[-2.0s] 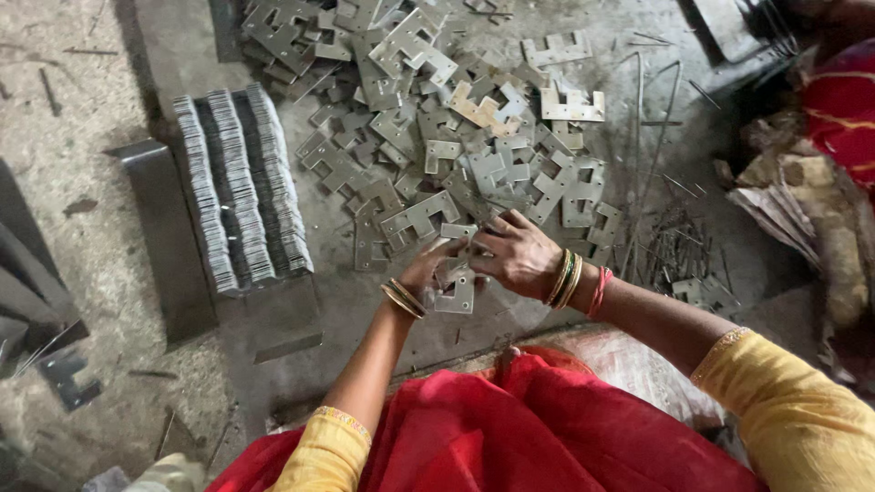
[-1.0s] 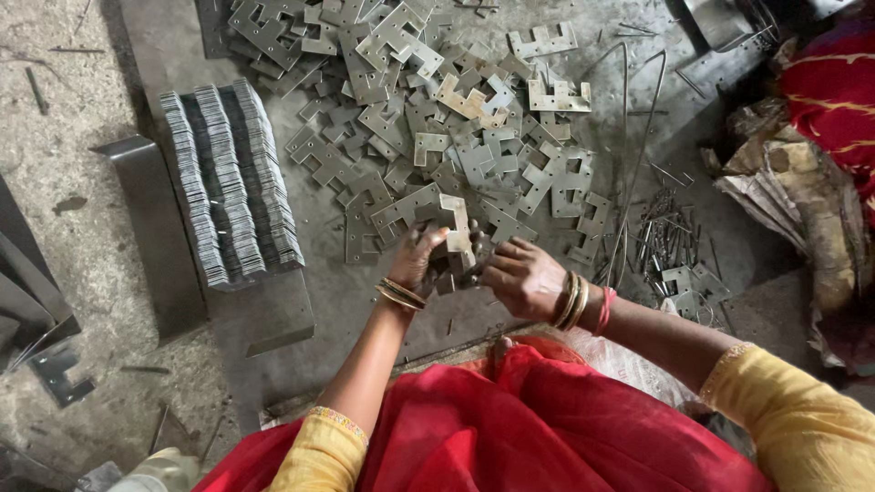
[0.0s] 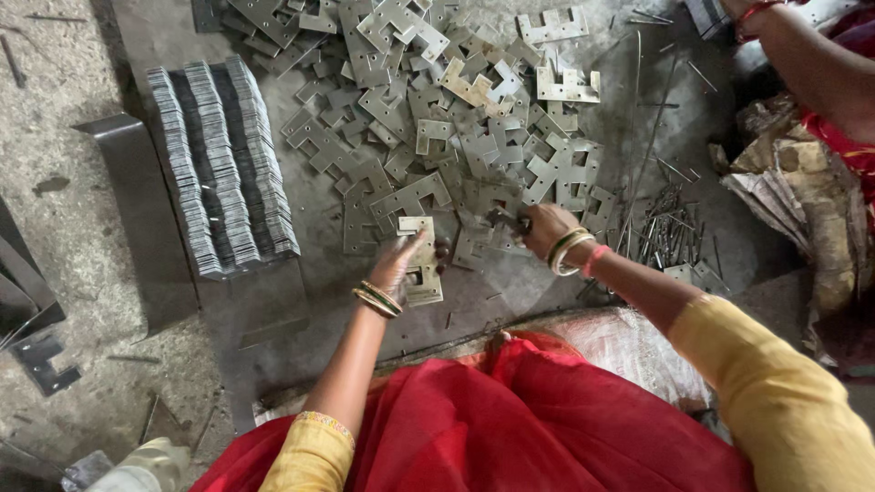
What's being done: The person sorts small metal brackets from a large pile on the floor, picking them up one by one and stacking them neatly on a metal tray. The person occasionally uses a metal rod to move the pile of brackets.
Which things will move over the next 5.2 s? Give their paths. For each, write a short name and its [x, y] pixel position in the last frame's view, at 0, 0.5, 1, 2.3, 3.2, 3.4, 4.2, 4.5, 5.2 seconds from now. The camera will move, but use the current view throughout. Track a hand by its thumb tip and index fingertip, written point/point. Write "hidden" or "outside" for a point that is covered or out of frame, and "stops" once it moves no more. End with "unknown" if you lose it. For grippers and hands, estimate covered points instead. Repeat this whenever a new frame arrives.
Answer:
stack of notched metal brackets: [420, 260] [423, 265] [406, 262] [388, 263] [391, 266] [391, 267] [394, 265] [394, 268] [412, 257]
left hand: [419, 236]/[429, 236] [400, 228]/[422, 231] [363, 221]/[409, 223] [372, 235]/[368, 233] [376, 233]/[392, 237] [377, 234]/[392, 236] [356, 228]/[395, 229] [378, 235]/[404, 237] [393, 234]/[420, 230]
right hand: [521, 231]/[522, 230] [458, 212]/[475, 178] [475, 200]/[488, 170] [443, 202]/[428, 183] [448, 214]/[448, 193] [466, 225]/[441, 213] [467, 248]/[461, 249] [471, 253]/[454, 252] [495, 184]/[492, 160]

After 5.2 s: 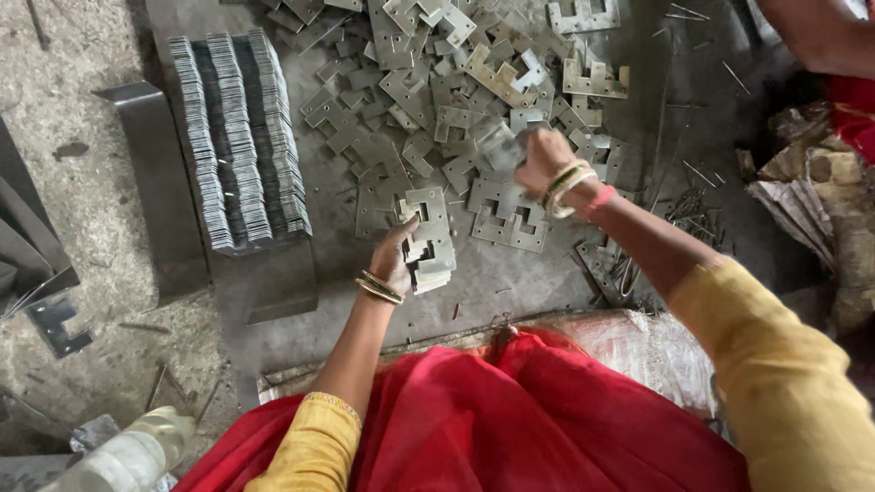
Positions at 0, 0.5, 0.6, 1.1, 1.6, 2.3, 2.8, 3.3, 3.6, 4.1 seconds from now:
stack of notched metal brackets: [428, 239] [430, 242] [430, 248] [427, 249] [425, 245] [429, 251] [427, 255] [435, 254] [431, 262] [426, 262]
left hand: [411, 215]/[437, 213] [394, 203]/[443, 213] [395, 205]/[444, 215] [395, 210]/[440, 221] [391, 208]/[439, 217] [420, 222]/[441, 230] [413, 228]/[431, 231] [427, 234]/[431, 231] [414, 237]/[417, 234] [377, 229]/[414, 224]
right hand: [517, 173]/[516, 148] [515, 217]/[516, 172] [516, 217]/[516, 179] [501, 204]/[495, 193] [517, 240]/[507, 214] [517, 202]/[514, 191] [506, 175]/[513, 154] [494, 231]/[497, 198] [530, 164]/[556, 136] [451, 223]/[463, 192]

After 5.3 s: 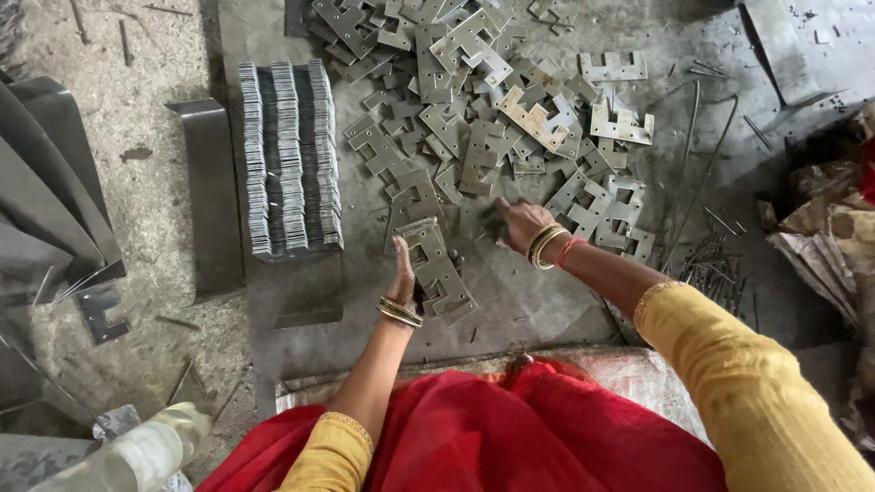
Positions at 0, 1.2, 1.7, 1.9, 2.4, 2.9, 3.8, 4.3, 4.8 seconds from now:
stack of notched metal brackets: [435, 271] [437, 265] [445, 275] [443, 272] [450, 275] [451, 268] [474, 282] [472, 278] [479, 281]
rust-stained metal bracket: [533, 119] [533, 119] [529, 105] [540, 145] [455, 265] hidden hidden hidden hidden
left hand: [394, 239]/[419, 235] [404, 238]/[447, 243] [417, 240]/[456, 251] [415, 241]/[456, 253] [428, 247]/[462, 254] [425, 252]/[447, 252] [449, 249]/[473, 257] [447, 251]/[469, 256] [463, 262]/[477, 260]
right hand: [505, 238]/[498, 201] [492, 174]/[472, 158] [536, 146]/[533, 97] [535, 158]/[523, 136] [494, 189]/[482, 158] [529, 201]/[523, 172] [564, 239]/[547, 215] [594, 220]/[571, 205] [595, 214]/[587, 207]

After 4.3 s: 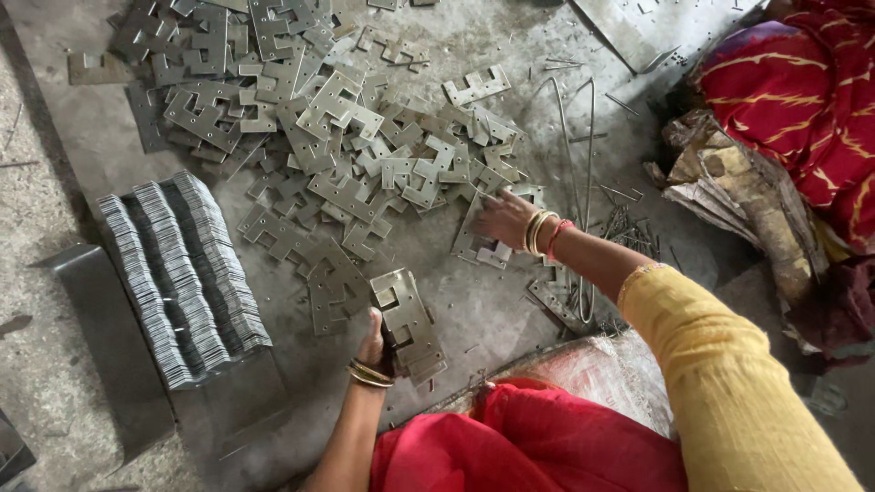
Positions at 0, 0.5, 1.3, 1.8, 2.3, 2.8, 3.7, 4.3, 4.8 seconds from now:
stack of notched metal brackets: [407, 325] [413, 328] [406, 333] [408, 330] [415, 325] [415, 329] [422, 326] [403, 322] [390, 322]
left hand: [372, 310]/[399, 302] [389, 317]/[406, 306] [373, 316]/[399, 308] [376, 310]/[405, 307] [388, 309]/[400, 301] [406, 317]/[405, 292] [378, 303]/[419, 294] [374, 317]/[411, 307] [357, 320]/[382, 308]
right hand: [500, 233]/[475, 225] [496, 231]/[488, 226] [471, 228]/[442, 225] [509, 238]/[525, 216] [495, 254]/[496, 241] [422, 318]/[414, 267] [446, 325]/[423, 336] [446, 285]/[446, 251] [468, 214]/[492, 176]

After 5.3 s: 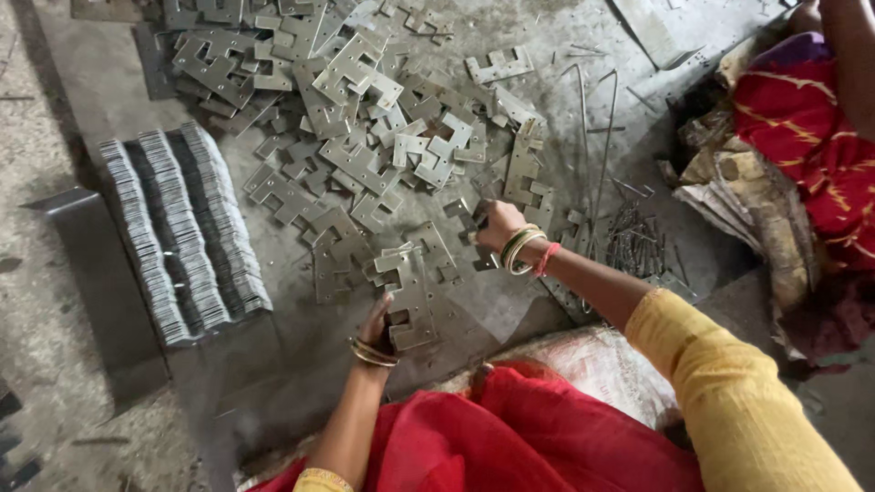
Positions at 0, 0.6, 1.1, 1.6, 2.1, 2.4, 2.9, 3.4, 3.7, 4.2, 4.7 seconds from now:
stack of notched metal brackets: [407, 298] [392, 317] [411, 309] [410, 299] [408, 301] [405, 301] [412, 303] [427, 307] [416, 298] [393, 301] [274, 327]
olive-tinted metal bracket: [524, 167] [524, 167] [524, 167] [524, 167] [524, 167] [523, 176] [527, 208] [466, 261] [415, 315] [385, 297] hidden
left hand: [387, 298]/[405, 293] [346, 311]/[384, 297] [370, 297]/[400, 281] [376, 293]/[410, 280] [372, 298]/[411, 284] [371, 297]/[405, 285] [375, 295]/[417, 287] [379, 295]/[417, 289] [376, 295]/[409, 279] [357, 296]/[398, 272] [279, 350]/[275, 309]
right hand: [474, 234]/[478, 215] [420, 271]/[435, 219] [464, 255]/[460, 246] [535, 218]/[555, 201] [527, 187]/[511, 157] [544, 184]/[528, 173] [534, 207]/[534, 187] [475, 264]/[477, 247] [431, 309]/[438, 292] [416, 343]/[383, 326] [299, 346]/[271, 259]

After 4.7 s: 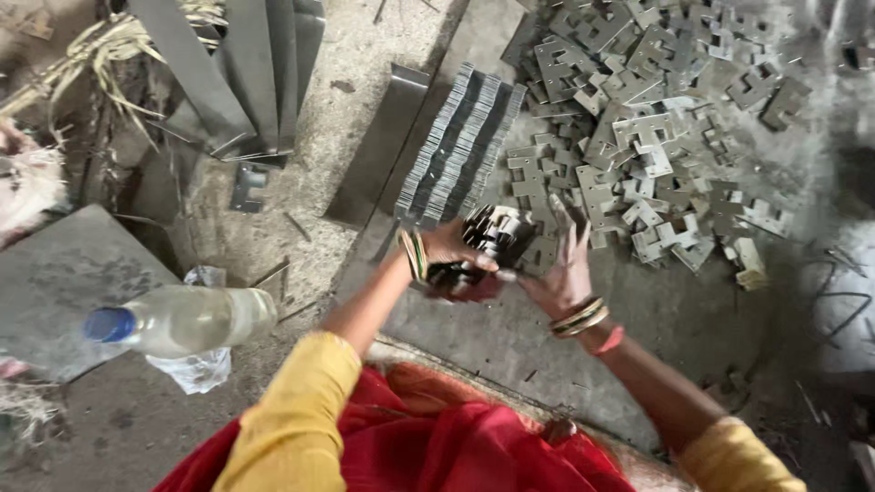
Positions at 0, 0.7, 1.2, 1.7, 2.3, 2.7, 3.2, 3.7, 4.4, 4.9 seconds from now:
stack of notched metal brackets: [481, 251] [422, 254] [411, 239] [427, 246] stops
shiny notched metal bracket: hidden hidden hidden hidden hidden hidden [587, 334] [574, 379] stops
dark notched metal bracket: hidden hidden hidden hidden hidden hidden hidden [600, 324] [587, 312] [560, 312]
left hand: [490, 266]/[498, 240] [436, 202]/[417, 198] [356, 190]/[378, 186] [433, 186]/[422, 170] [534, 261]/[554, 246] [537, 260]/[556, 242] [527, 271]/[544, 258] [552, 243]/[557, 236] [578, 277]/[578, 273] [550, 249]/[561, 288]
right hand: [507, 275]/[559, 203] [433, 283]/[466, 246] [405, 265]/[459, 219] [503, 256]/[509, 211] [719, 221]/[735, 202] [713, 235]/[720, 226] [669, 311]/[673, 290] [677, 331]/[684, 310] [609, 333]/[609, 312] [616, 329]/[610, 302]

